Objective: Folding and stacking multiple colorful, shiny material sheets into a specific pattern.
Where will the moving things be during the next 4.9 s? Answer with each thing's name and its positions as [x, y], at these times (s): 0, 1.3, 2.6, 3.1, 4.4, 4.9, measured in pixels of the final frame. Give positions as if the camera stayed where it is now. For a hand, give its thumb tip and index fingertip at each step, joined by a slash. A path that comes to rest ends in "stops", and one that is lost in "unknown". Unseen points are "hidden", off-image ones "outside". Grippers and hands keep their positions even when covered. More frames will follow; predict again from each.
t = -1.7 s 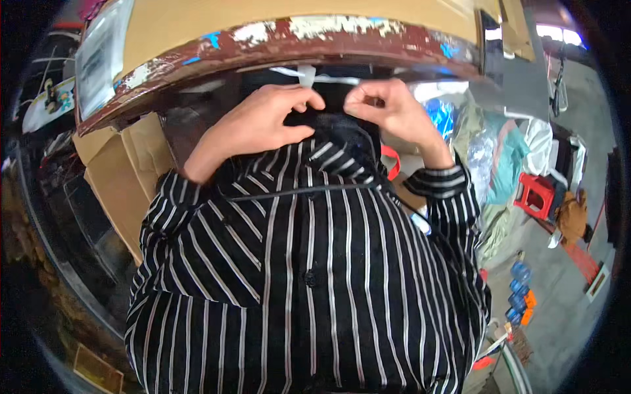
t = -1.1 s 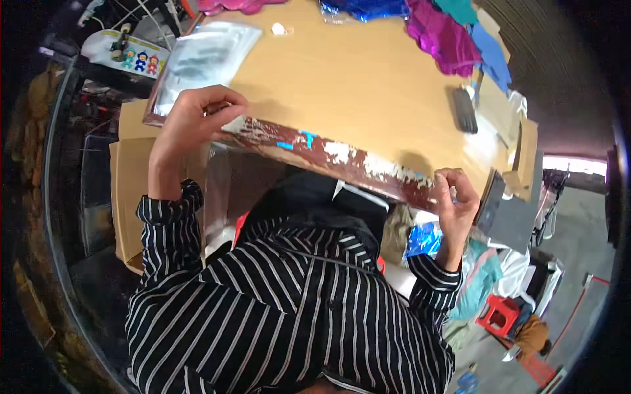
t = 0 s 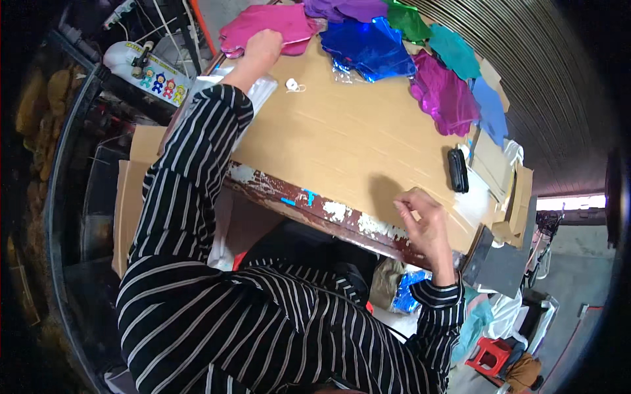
pink foil balloon sheet: [271, 25] [259, 23] [445, 229] [373, 176] [377, 160] [377, 160]
left hand: [281, 44]/[276, 46] outside unknown
right hand: [400, 204]/[402, 199] [395, 178]/[395, 171] [463, 201]/[472, 186] [398, 212]/[393, 202] [439, 216]/[443, 201] [429, 213]/[435, 198]

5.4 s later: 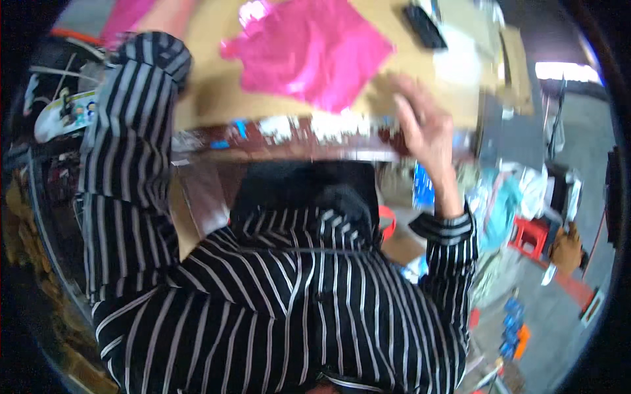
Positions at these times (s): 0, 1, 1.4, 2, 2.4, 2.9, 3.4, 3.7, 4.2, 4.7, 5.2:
royal blue foil balloon sheet: hidden outside outside [363, 48] [347, 46] [325, 32] [295, 43] [296, 51] [300, 69] stops
right hand: [398, 101]/[396, 83] outside outside [416, 64]/[398, 65] [398, 71]/[398, 77] [368, 55]/[367, 59] [340, 78]/[348, 79] [325, 113]/[336, 67] [383, 105]/[394, 48] [423, 30]/[429, 1] [411, 2]/outside

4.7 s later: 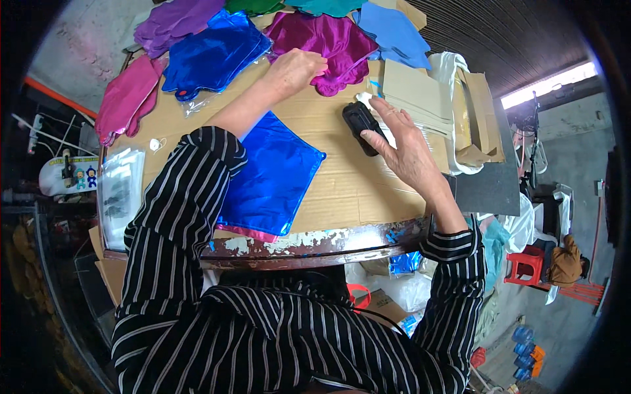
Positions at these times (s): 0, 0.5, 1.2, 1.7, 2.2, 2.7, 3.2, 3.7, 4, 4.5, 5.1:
magenta foil balloon sheet: [323, 45] [334, 50] [332, 48] [314, 92] [285, 176] [261, 169] [289, 193] stops
left hand: [319, 72]/[323, 69] [328, 56]/[318, 53] [325, 42]/[321, 37] outside [250, 209]/[264, 200] [208, 200]/[195, 159] [260, 160]/[262, 138] [395, 53]/[393, 54] [392, 47]/[393, 46] [400, 40]/[390, 39] outside
right hand: [365, 135]/[372, 100] [358, 103]/[364, 76] [330, 76]/[333, 59] [324, 71]/[328, 53] [388, 72]/[330, 99] [315, 140]/[313, 136] [352, 155]/[357, 137] [423, 149]/[424, 133] [434, 111]/[432, 102] [412, 53]/[412, 45] [392, 40]/[386, 39]

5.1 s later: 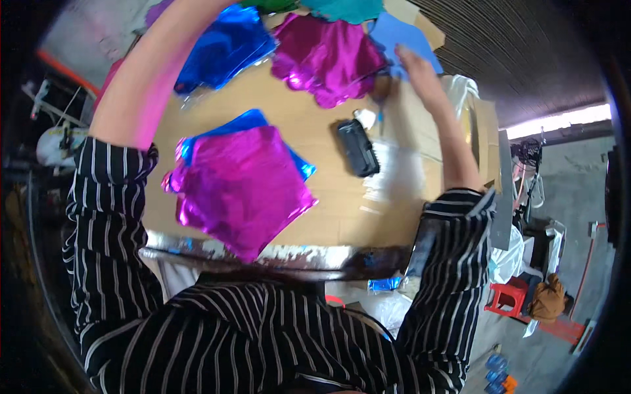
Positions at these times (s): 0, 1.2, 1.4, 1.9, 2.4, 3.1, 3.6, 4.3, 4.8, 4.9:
light blue foil balloon sheet: hidden [241, 179] [191, 206] stops
lilac purple foil balloon sheet: [191, 8] [191, 8] [191, 8] [185, 9] [202, 0] [261, 163] [260, 172] [254, 171] stops
left hand: outside [190, 188]/[178, 144] [169, 178]/[170, 147] [226, 6]/[226, 4] outside [239, 216]/[251, 210] [204, 244]/[213, 229] [206, 146]/[219, 132] [278, 9]/[277, 6] [277, 9]/[274, 5]
right hand: [397, 50]/[392, 49] [324, 160]/[326, 157] [312, 175]/[321, 139] [234, 228]/[223, 182] [230, 227]/[220, 180] [337, 163]/[328, 165] [321, 177]/[319, 173] [305, 206]/[322, 174] [250, 233]/[247, 186] [248, 236]/[246, 187]

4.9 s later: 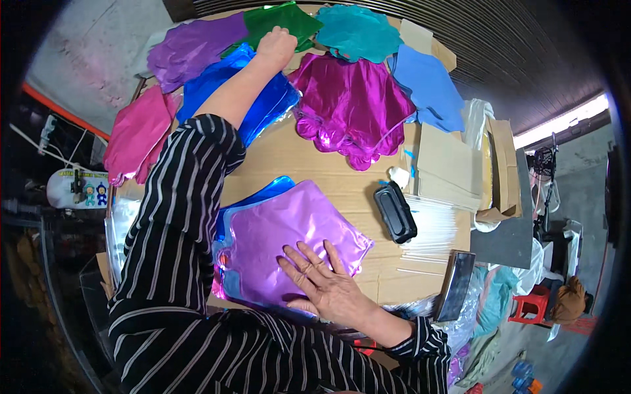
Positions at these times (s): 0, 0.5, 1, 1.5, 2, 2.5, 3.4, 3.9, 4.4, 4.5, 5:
green foil balloon sheet: [282, 24] [284, 27] [293, 28] [305, 49] [337, 117] [331, 238] [302, 237] [282, 243] stops
teal foil balloon sheet: [358, 33] [358, 33] [358, 33] [358, 33] [358, 33] [358, 33] [358, 33] [358, 32] [363, 33] [353, 29] [382, 232]
left hand: [291, 47]/[288, 43] [274, 21]/[267, 34] [279, 26]/[272, 32] outside [288, 184]/[315, 168] [283, 296]/[298, 289] [282, 217]/[296, 205] [370, 60]/[365, 57] [348, 25]/[335, 18] [337, 11]/[326, 5] [306, 259]/[322, 250]
right hand: [288, 305]/[283, 261] [288, 309]/[282, 265] [291, 304]/[287, 263] [289, 300]/[284, 261] [402, 233]/[347, 217] [372, 245]/[375, 238] [309, 297]/[304, 264] [313, 289]/[311, 269] [326, 295]/[314, 276] [325, 294]/[314, 278] [459, 199]/[410, 200]

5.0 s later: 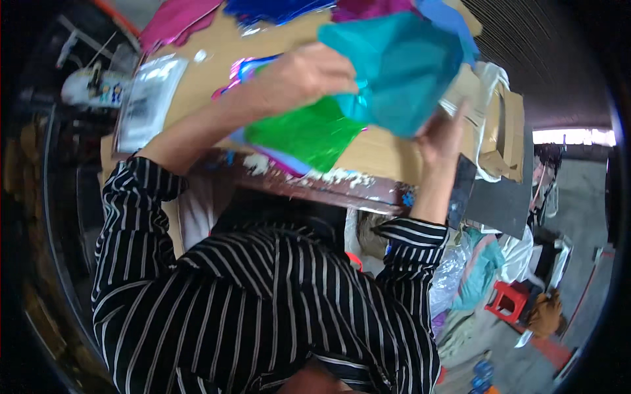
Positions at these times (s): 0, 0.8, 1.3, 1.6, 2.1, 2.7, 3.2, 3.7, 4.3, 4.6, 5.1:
teal foil balloon sheet: [399, 71] [326, 115] [311, 116] [311, 116] [291, 109] [291, 118] [289, 118] [301, 98] [296, 99] stops
left hand: [332, 94]/[348, 85] [236, 124]/[231, 83] [238, 121]/[236, 80] [244, 114]/[242, 73] [233, 109]/[241, 72] [233, 111]/[241, 81] [242, 96]/[238, 75] [254, 81]/[243, 75] [239, 95]/[250, 65] [233, 95]/[247, 66] [232, 96]/[242, 66]
right hand: [465, 100]/[423, 91] [387, 112]/[390, 108] [389, 128]/[405, 111] [373, 140]/[381, 100] [366, 129]/[375, 92] [370, 144]/[371, 102] [364, 145]/[357, 122] [366, 137]/[369, 95] [370, 125]/[363, 85] [364, 123]/[356, 88] [369, 120]/[364, 90]

